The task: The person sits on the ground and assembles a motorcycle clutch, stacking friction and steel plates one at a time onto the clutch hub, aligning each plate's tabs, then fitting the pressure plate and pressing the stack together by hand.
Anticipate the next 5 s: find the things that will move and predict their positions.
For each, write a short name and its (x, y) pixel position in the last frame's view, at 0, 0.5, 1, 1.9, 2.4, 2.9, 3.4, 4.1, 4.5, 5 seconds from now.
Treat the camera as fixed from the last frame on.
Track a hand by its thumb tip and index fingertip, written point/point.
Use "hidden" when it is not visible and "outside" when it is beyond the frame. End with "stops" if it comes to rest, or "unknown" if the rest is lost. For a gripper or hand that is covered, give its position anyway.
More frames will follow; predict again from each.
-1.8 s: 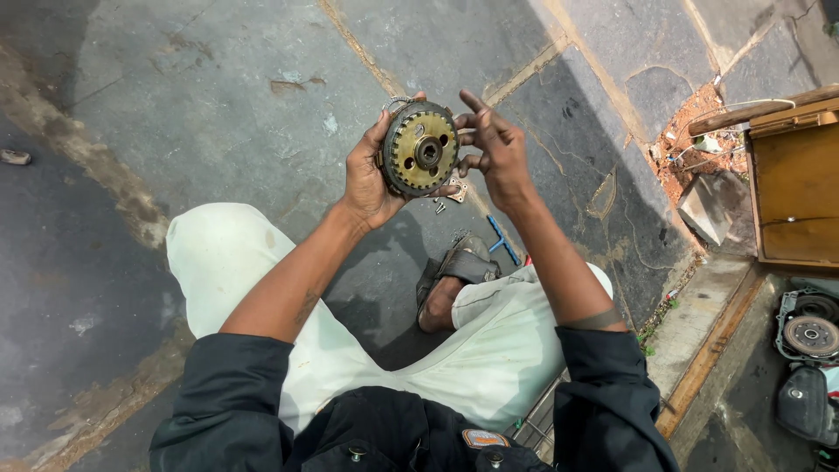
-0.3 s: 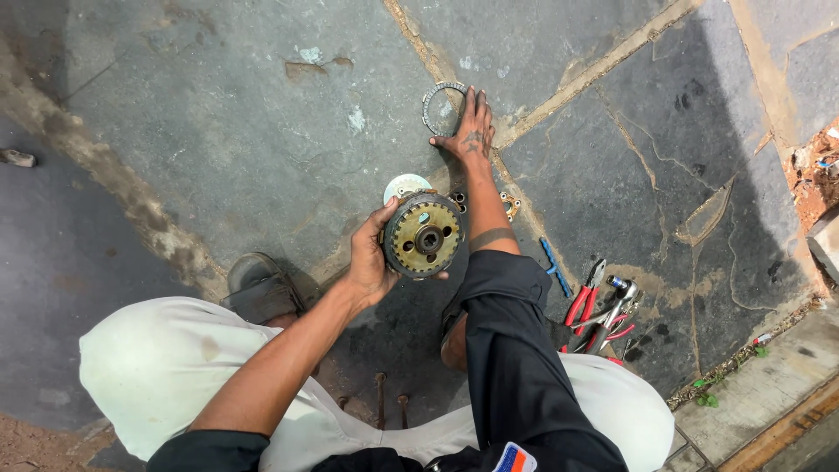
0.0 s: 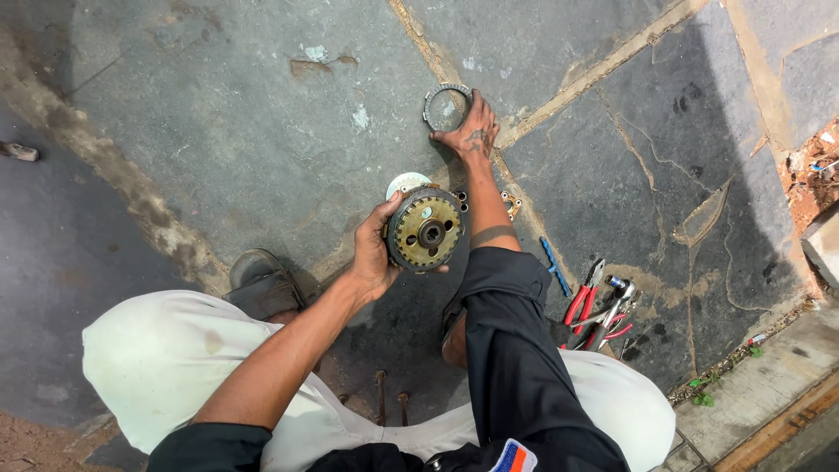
brass-coloured clutch hub with plate stack: (426, 229) (441, 237) (409, 265) (397, 258) (409, 263) (411, 263) (409, 264) (413, 246) (425, 244) (438, 236)
black friction plate ring: (448, 110) outside outside (542, 406) (529, 452) (532, 457) (500, 417) (563, 401) outside (401, 410)
left hand: (392, 196)/(432, 195) (399, 194)/(461, 195) (348, 235)/(426, 219) (339, 225)/(406, 200) (355, 228)/(422, 213) (358, 231)/(421, 210) (359, 230)/(420, 208) (352, 208)/(425, 190) (372, 204)/(432, 194) (377, 193)/(423, 204)
right hand: (433, 141)/(476, 89) (539, 21)/outside (498, 323)/(632, 275) (594, 300)/(596, 258) (562, 303)/(586, 308) (585, 320)/(596, 290) (566, 306)/(585, 260) (563, 280)/(577, 230) (420, 318)/(434, 292) (393, 308)/(397, 282)

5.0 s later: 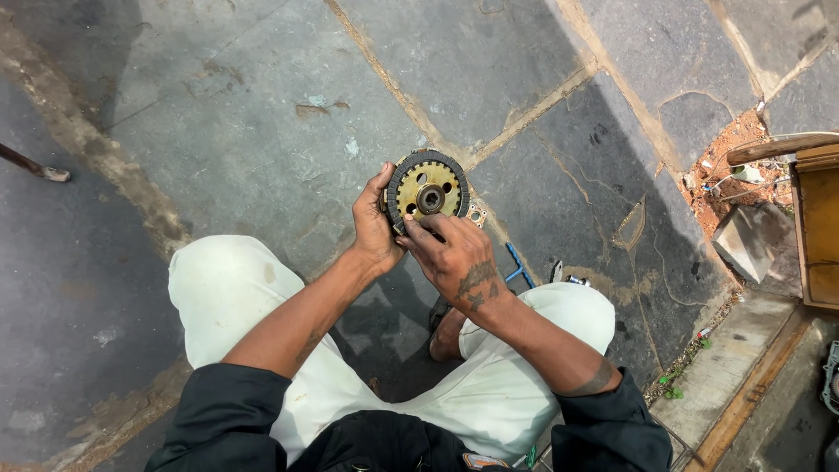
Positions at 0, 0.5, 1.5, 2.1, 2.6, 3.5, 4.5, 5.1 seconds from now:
brass-coloured clutch hub with plate stack: (427, 195) (427, 196) (435, 214) (445, 222) (440, 230) (442, 227) (446, 234) (445, 240)
black friction plate ring: (429, 194) (428, 195) (438, 212) (451, 221) (448, 230) (451, 226) (455, 234) (454, 242)
left hand: (381, 164)/(414, 173) (380, 165)/(417, 176) (396, 176)/(449, 179) (421, 190)/(466, 191) (423, 191)/(461, 194) (413, 196)/(456, 181) (417, 204)/(462, 188) (419, 207)/(466, 189)
right hand: (401, 246)/(402, 220) (400, 247)/(403, 222) (428, 272)/(445, 182) (434, 281)/(456, 179) (441, 288)/(453, 183) (436, 268)/(443, 225) (431, 265)/(438, 234) (449, 232)/(457, 204)

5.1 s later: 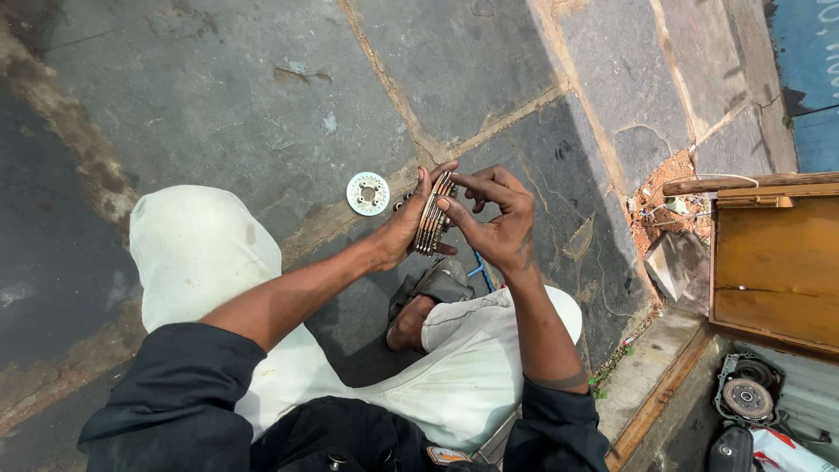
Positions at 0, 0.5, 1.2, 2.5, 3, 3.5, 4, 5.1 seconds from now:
brass-coloured clutch hub with plate stack: (434, 212) (435, 214) (411, 209) (427, 217) (422, 210) (428, 208) (430, 212) (360, 126)
black friction plate ring: (443, 215) (444, 216) (415, 213) hidden hidden hidden hidden (362, 126)
silver pressure plate with four posts: (367, 193) (367, 193) (367, 193) (367, 193) (367, 193) (367, 193) (367, 193) (374, 173)
left hand: (415, 173)/(455, 165) (405, 179)/(452, 164) (395, 164)/(441, 177) (442, 266)/(443, 163) (442, 263)/(442, 160) (443, 262)/(434, 151) (438, 265)/(441, 153) (334, 120)/(358, 75)
right hand: (442, 204)/(454, 176) (432, 199)/(442, 184) (468, 167)/(460, 163) (441, 243)/(451, 210) (438, 227)/(446, 201) (442, 245)/(444, 205) (459, 216)/(457, 186) (371, 197)/(368, 149)

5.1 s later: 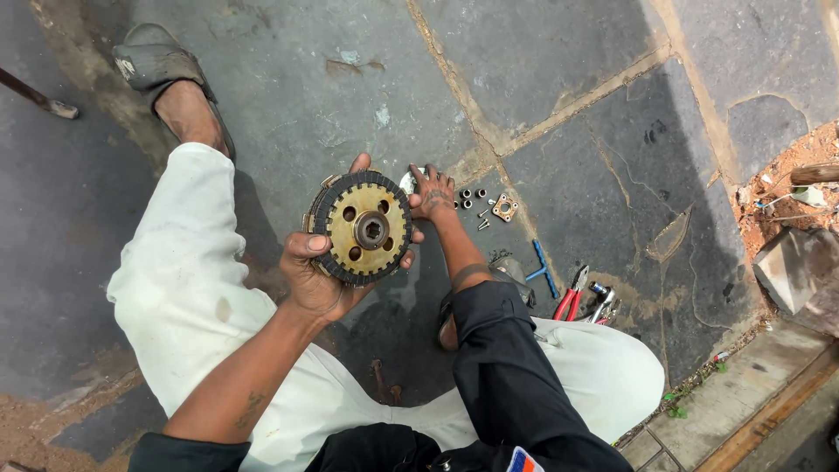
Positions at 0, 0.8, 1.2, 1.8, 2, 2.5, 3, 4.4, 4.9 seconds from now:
brass-coloured clutch hub with plate stack: (361, 228) (395, 276) (410, 283) (420, 288) (423, 282) (410, 284) (411, 290) (414, 272) (424, 318)
black friction plate ring: (363, 228) (400, 277) (415, 284) (427, 288) (429, 284) (416, 285) (419, 291) (420, 273) (433, 319)
silver pressure plate with four posts: (419, 184) outside hidden (535, 371) (512, 356) (576, 349) (586, 350) (579, 235) (640, 229)
left hand: (322, 242)/(368, 152) (357, 290)/(415, 187) (370, 296)/(433, 204) (385, 297)/(449, 206) (392, 294)/(448, 202) (391, 297)/(435, 204) (392, 307)/(438, 212) (381, 285)/(433, 191) (388, 334)/(466, 227)
right hand: (413, 214)/(412, 161) outside unknown

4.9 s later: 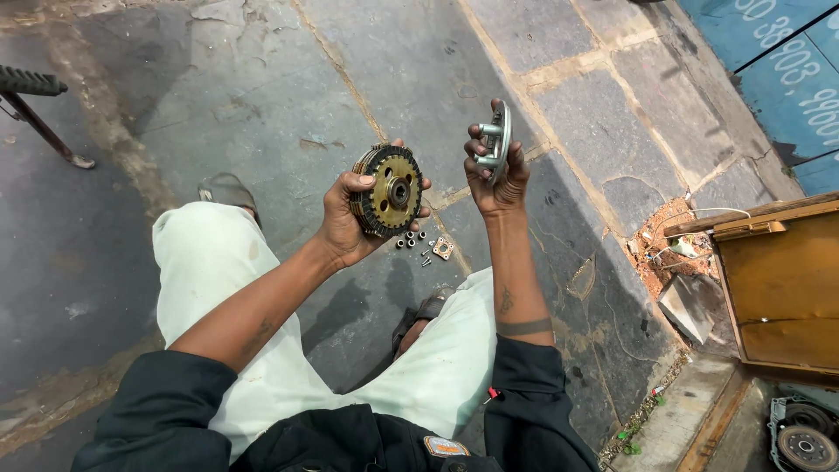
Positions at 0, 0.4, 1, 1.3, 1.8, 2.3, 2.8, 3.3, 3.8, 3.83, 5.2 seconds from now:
brass-coloured clutch hub with plate stack: (388, 191) (416, 143) (412, 140) (415, 145) (417, 145) (416, 169) (419, 174) (417, 174) (420, 176) stops
black friction plate ring: (393, 191) (422, 143) (419, 141) (421, 144) (424, 146) hidden hidden hidden hidden hidden hidden
silver pressure plate with four posts: (498, 143) (500, 157) (451, 141) (452, 153) (473, 161) (448, 172) (442, 178) stops
left hand: (368, 178)/(406, 142) (399, 123)/(434, 109) (397, 122)/(420, 104) (405, 129)/(425, 107) (409, 135)/(421, 112) (429, 152)/(417, 140) (432, 153)/(413, 146) (429, 152)/(411, 147) (430, 154)/(413, 149) (430, 154)/(413, 150) (440, 168)/(416, 154)
right hand: (521, 144)/(496, 101) (531, 135)/(494, 128) (446, 161)/(465, 123) (430, 186)/(460, 131) (448, 197)/(488, 127) (431, 213)/(461, 137) (429, 221)/(452, 142) (420, 216)/(445, 154) stops

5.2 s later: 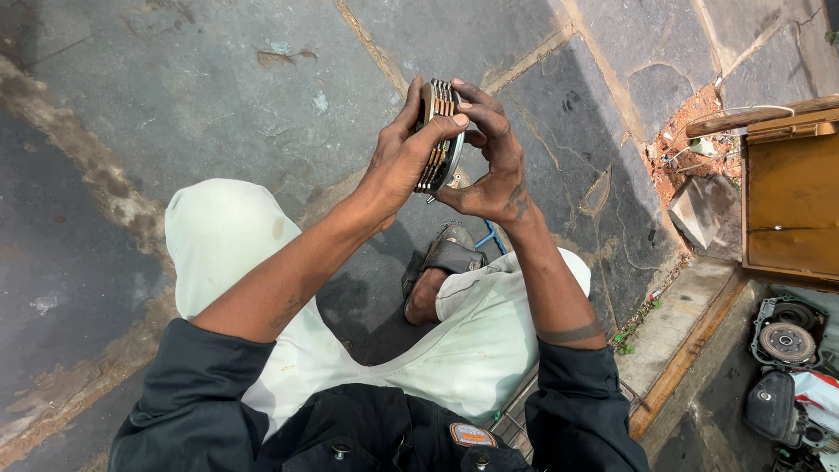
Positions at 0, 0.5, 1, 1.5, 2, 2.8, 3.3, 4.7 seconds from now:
brass-coloured clutch hub with plate stack: (434, 135) (435, 135) (433, 133) (440, 134) (435, 122) (466, 103) (461, 100) (443, 170)
silver pressure plate with four posts: (454, 142) (455, 138) (452, 137) (458, 138) (459, 127) (467, 105) (461, 103) (445, 170)
left hand: (456, 130)/(416, 86) (459, 127)/(406, 90) (455, 126)/(406, 90) (457, 132)/(418, 82) (463, 125)/(425, 62) (440, 91)/(450, 88) (433, 72)/(471, 73) (405, 136)/(449, 142)
right hand: (422, 189)/(460, 107) (418, 191)/(459, 104) (418, 193)/(455, 103) (448, 184)/(462, 92) (446, 181)/(464, 83) (511, 110)/(486, 102) (522, 108)/(484, 110) (503, 146)/(464, 139)

